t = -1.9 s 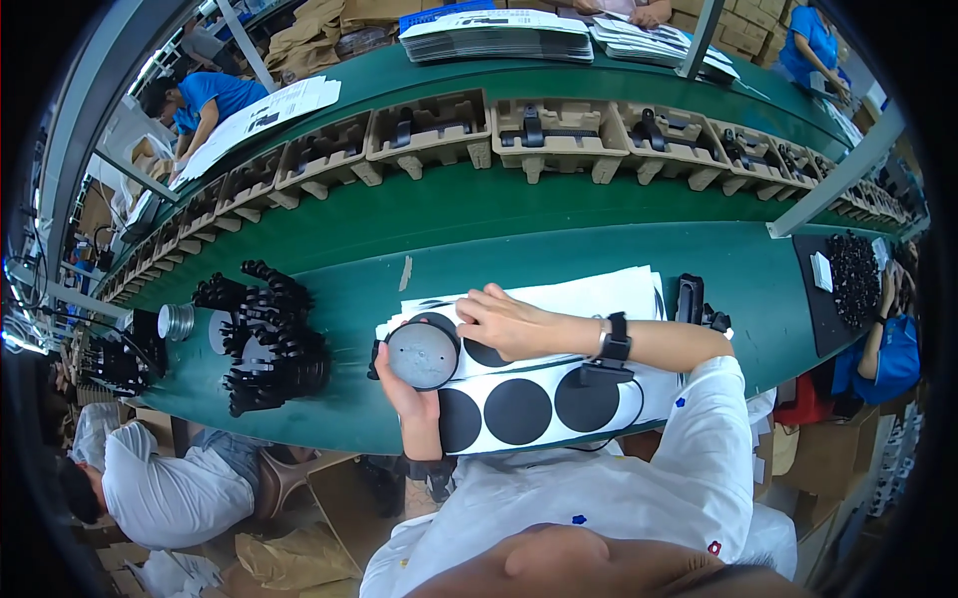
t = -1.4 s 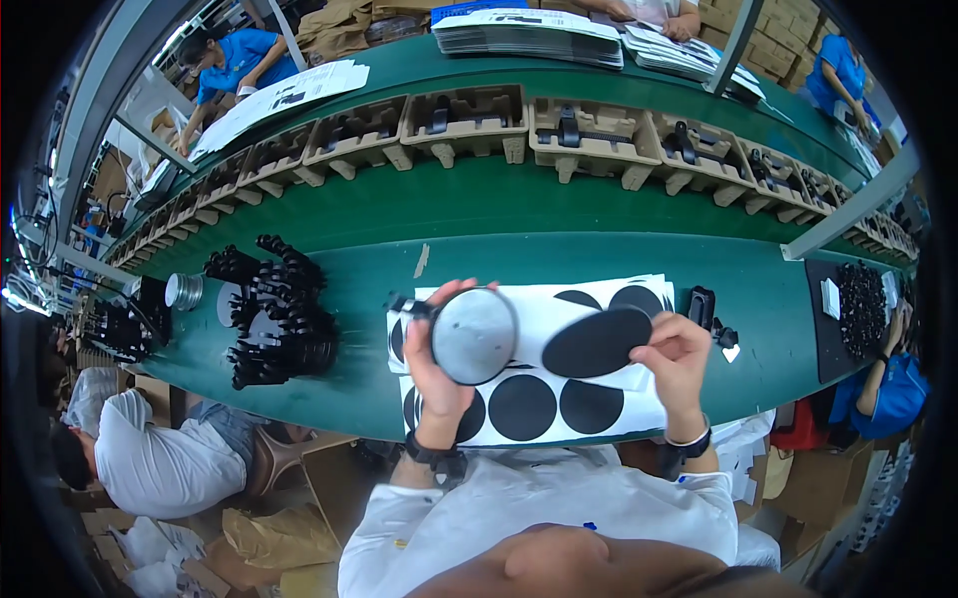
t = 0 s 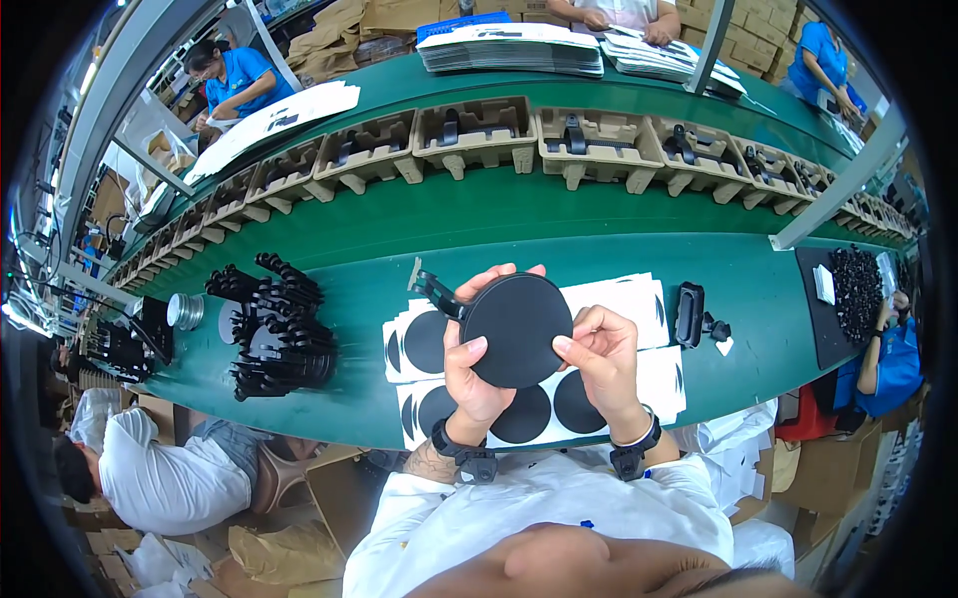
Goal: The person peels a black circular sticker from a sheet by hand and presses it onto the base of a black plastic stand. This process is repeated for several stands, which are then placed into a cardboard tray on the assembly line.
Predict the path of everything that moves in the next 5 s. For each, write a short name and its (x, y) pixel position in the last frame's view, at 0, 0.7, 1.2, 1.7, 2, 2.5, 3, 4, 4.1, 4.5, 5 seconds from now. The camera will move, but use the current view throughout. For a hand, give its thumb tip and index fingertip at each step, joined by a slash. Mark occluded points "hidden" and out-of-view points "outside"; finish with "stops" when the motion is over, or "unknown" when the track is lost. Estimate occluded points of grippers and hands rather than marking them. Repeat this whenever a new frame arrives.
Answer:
black plastic stand with round base: (512, 327) (481, 318) (578, 181) (659, 145) hidden hidden hidden hidden hidden hidden hidden
black plastic stand with round base: hidden hidden hidden hidden (254, 367) (257, 370) (258, 369) (340, 398) (372, 405) (393, 404) (458, 347)
black circular sticker: (518, 330) (483, 318) (586, 183) hidden hidden hidden hidden hidden hidden hidden hidden
black circular sticker: (579, 402) (579, 402) (579, 402) (579, 402) (579, 402) (579, 402) (579, 402) (499, 368) (503, 366) (554, 341) (458, 301)
left hand: (479, 344)/(495, 271) (432, 318)/(461, 259) (478, 360)/(491, 329) (251, 403)/(234, 388) (259, 386)/(225, 352) (266, 393)/(242, 342) (261, 394)/(249, 342) (352, 439)/(330, 344) (385, 445)/(369, 360) (409, 442)/(396, 365) (408, 326)/(465, 294)
right hand: (559, 341)/(574, 342) (511, 380)/(506, 357) (613, 201)/(626, 177) (669, 149)/(671, 130) (650, 160)/(662, 146) (589, 259)/(586, 219) (560, 388)/(537, 373) (540, 400)/(510, 388) (540, 400)/(507, 390) (590, 393)/(585, 379) (560, 367)/(571, 360)

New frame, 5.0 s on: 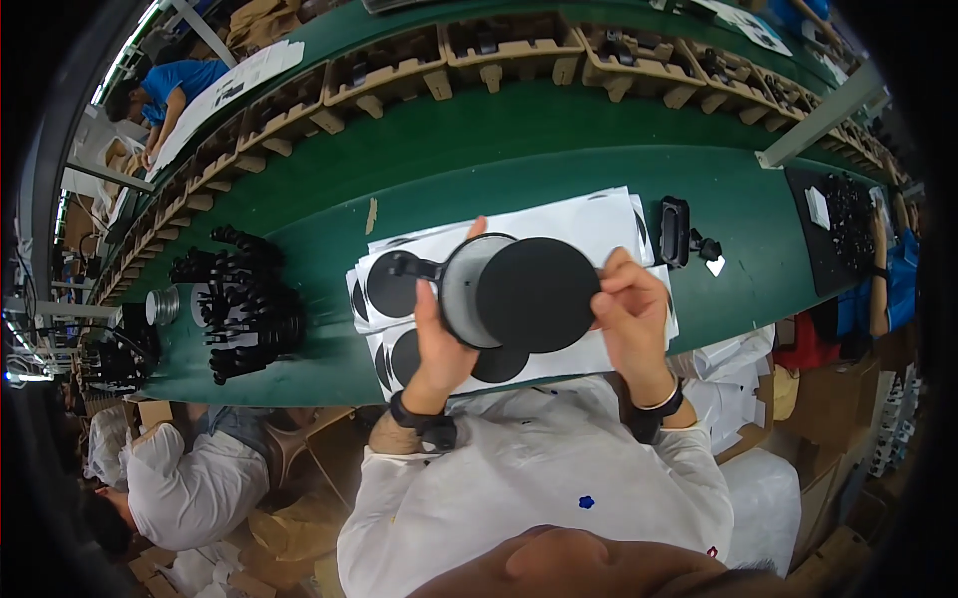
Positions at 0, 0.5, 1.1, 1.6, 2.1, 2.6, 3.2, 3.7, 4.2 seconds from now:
black plastic stand with round base: (476, 290) (482, 287) (489, 282) (474, 295) (452, 288) (499, 153) (615, 36) hidden hidden
black circular sticker: (537, 295) (511, 283) (501, 284) (487, 292) (456, 287) (510, 151) hidden hidden hidden
black circular sticker: (412, 359) (412, 359) (412, 359) (412, 359) (412, 359) (412, 359) (412, 359) (395, 367) (377, 358)
right hand: (595, 304)/(607, 295) (568, 277)/(578, 274) (556, 284)/(562, 281) (529, 277)/(544, 269) (485, 352)/(487, 343) (551, 161)/(555, 139) (602, 29)/(624, 29) (500, 136)/(485, 87) (465, 315)/(435, 265)

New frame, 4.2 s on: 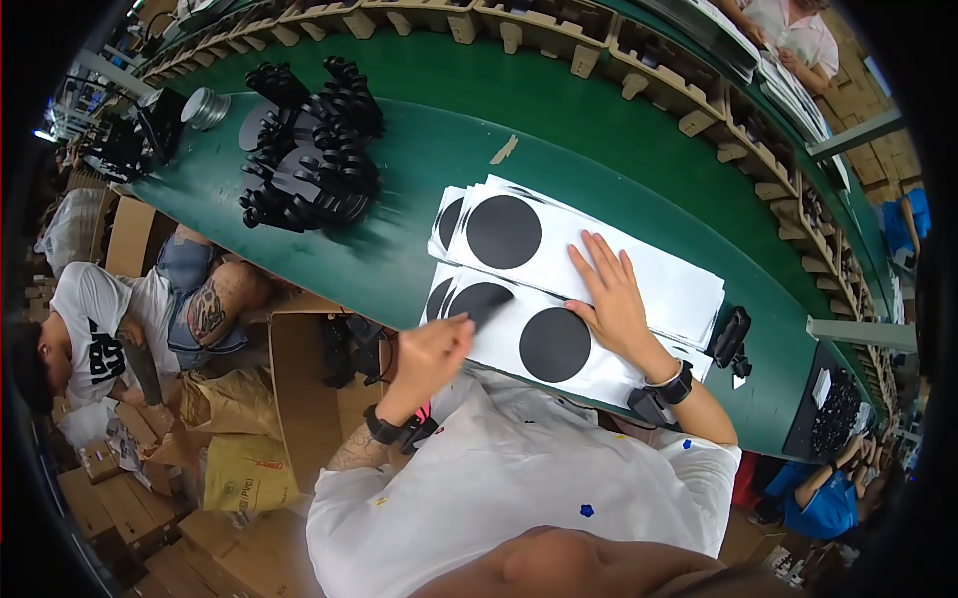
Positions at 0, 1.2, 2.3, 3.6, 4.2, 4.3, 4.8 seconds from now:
black plastic stand with round base: hidden (298, 197) (316, 138) (604, 271) (542, 234) (543, 234) (595, 199)
black circular sticker: (479, 305) (590, 273) (639, 286) (606, 275) (539, 234) (541, 233) (604, 201)
left hand: (472, 333)/(460, 334) (280, 223)/(286, 159) (255, 202)/(281, 77) (589, 298)/(605, 200) (527, 251)/(525, 150) (525, 250)/(525, 149) (542, 301)/(565, 231)
right hand: (568, 308)/(574, 248) (632, 290)/(635, 276) (670, 314)/(679, 306) (643, 304)/(650, 300) (556, 291)/(593, 268) (543, 305)/(575, 282) (656, 220)/(664, 192)

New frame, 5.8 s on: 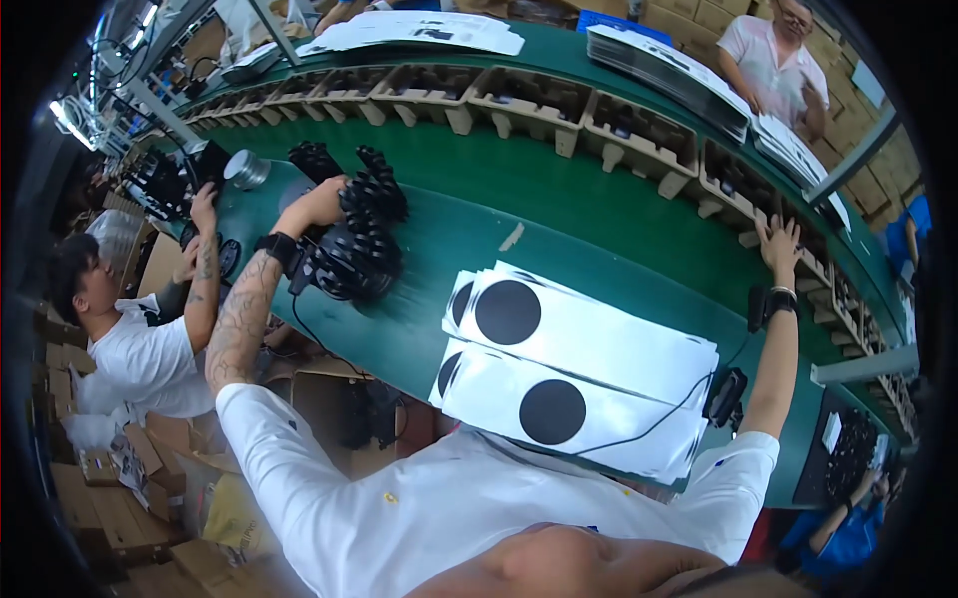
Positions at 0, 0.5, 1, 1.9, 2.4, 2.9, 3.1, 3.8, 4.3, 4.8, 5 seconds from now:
black plastic stand with round base: (359, 197) (371, 183) (314, 135) (453, 256) (442, 252) (442, 252) (434, 258) (533, 310) (513, 301) (474, 294) (470, 291)
black circular sticker: (507, 312) (507, 312) (507, 312) (507, 312) (487, 310) (515, 316) (560, 342) (539, 324) (526, 317) (493, 311) (482, 301)
left hand: (347, 204)/(357, 177) (363, 202)/(380, 179) (269, 128)/(318, 86) (474, 272)/(458, 234) (468, 278)/(446, 239) (466, 275)/(442, 232) (453, 249)/(448, 206) (442, 270)/(545, 232) (455, 274)/(532, 226) (447, 307)/(496, 228) (425, 284)/(485, 226)
right hand: (762, 230)/(779, 224) (592, 330)/(605, 285) (628, 369)/(633, 353) (512, 301)/(498, 277) (485, 289)/(468, 262) (535, 341)/(536, 331) (598, 359)/(605, 359) (592, 345)/(598, 343) (568, 343)/(577, 338) (544, 316)/(562, 320) (550, 304)/(575, 304)

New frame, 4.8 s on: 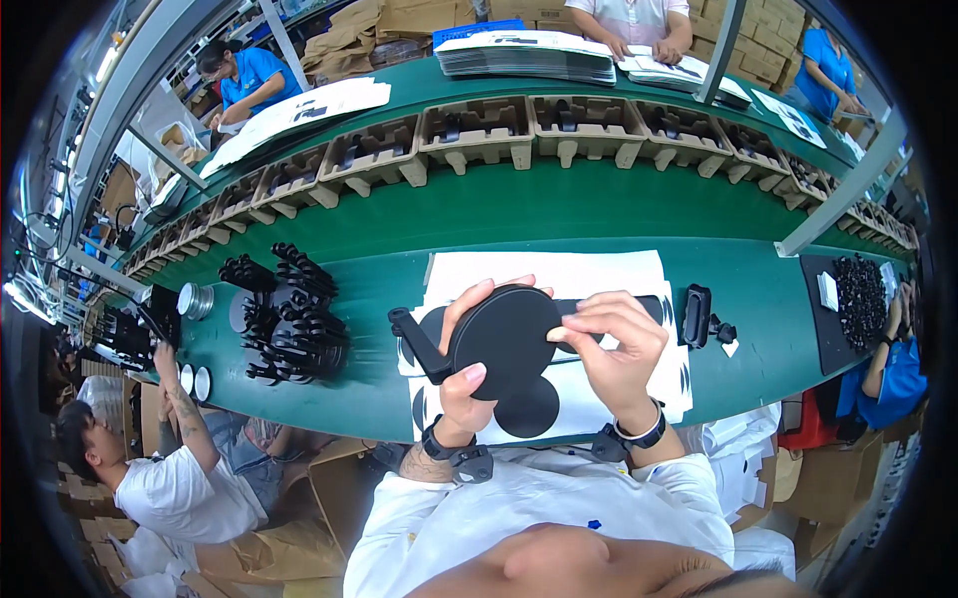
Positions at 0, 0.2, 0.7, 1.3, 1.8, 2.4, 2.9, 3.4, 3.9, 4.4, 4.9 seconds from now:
black plastic stand with round base: (498, 342) (490, 340) (491, 336) (500, 290) (612, 102) hidden hidden hidden hidden hidden hidden
black circular sticker: (506, 342) (493, 340) (496, 334) (509, 287) (618, 102) hidden hidden hidden hidden hidden hidden
white sticker backing sheet: (551, 272) (551, 272) (551, 272) (551, 272) (551, 272) (551, 272) (588, 287) (711, 455) hidden hidden hidden
white sticker backing sheet: (563, 401) (563, 401) (563, 401) (563, 401) (563, 401) (563, 401) (563, 401) (540, 424) (577, 503) (687, 507) hidden
left hand: (480, 367)/(486, 269) (446, 355)/(472, 271) (465, 363)/(491, 285) (504, 309)/(498, 298) (428, 291)/(421, 289) (478, 328)/(463, 296) (469, 405)/(475, 354) (443, 419)/(455, 397) (516, 454)/(542, 446) (429, 402)/(436, 386) (431, 407)/(433, 390)
right hand: (564, 327)/(583, 323) (564, 315)/(589, 304) (524, 369)/(515, 370) (530, 280)/(533, 260) (642, 99)/(644, 91) (587, 165)/(609, 143) (620, 274)/(629, 273) (681, 426)/(685, 426) (613, 472)/(639, 447) (715, 503)/(734, 496) (553, 391)/(529, 375)

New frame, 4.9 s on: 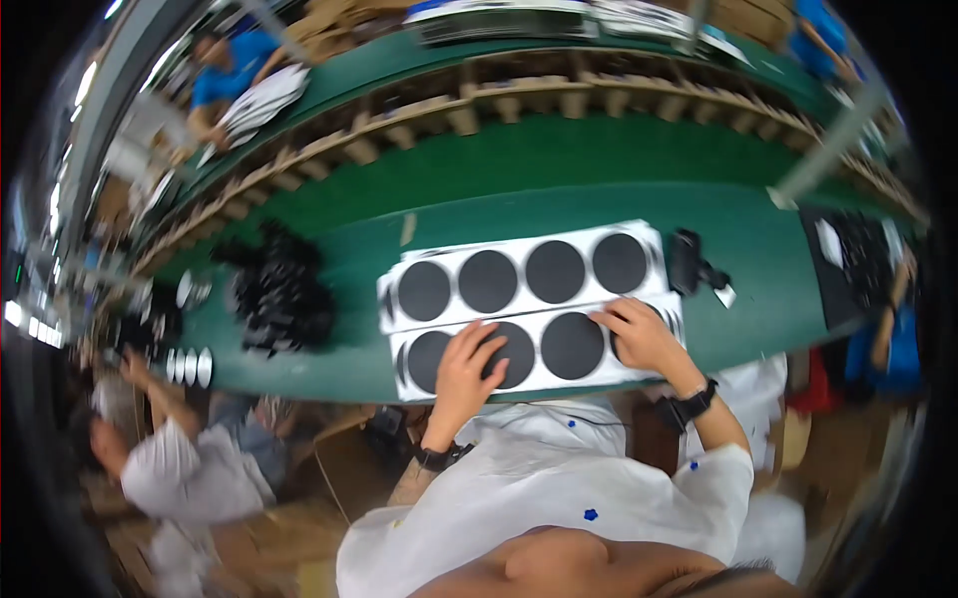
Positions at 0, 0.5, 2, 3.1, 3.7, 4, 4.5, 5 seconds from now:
black plastic stand with round base: hidden hidden (281, 313) (469, 292) (452, 294) (432, 290) (413, 285) (463, 184)
black circular sticker: (636, 336) (636, 331) (692, 313) (497, 295) (467, 296) (450, 289) (416, 286) (472, 183)
left hand: (499, 360)/(501, 342) (503, 352)/(503, 341) (286, 333)/(277, 291) (380, 292)/(468, 221) (431, 309)/(449, 228) (427, 315)/(428, 233) (381, 303)/(403, 230) (406, 321)/(411, 266)
right hand: (619, 332)/(597, 317) (622, 334)/(595, 318) (716, 319)/(716, 310) (535, 298)/(535, 287) (501, 299)/(506, 289) (481, 286)/(495, 280) (443, 335)/(427, 325) (498, 175)/(488, 154)

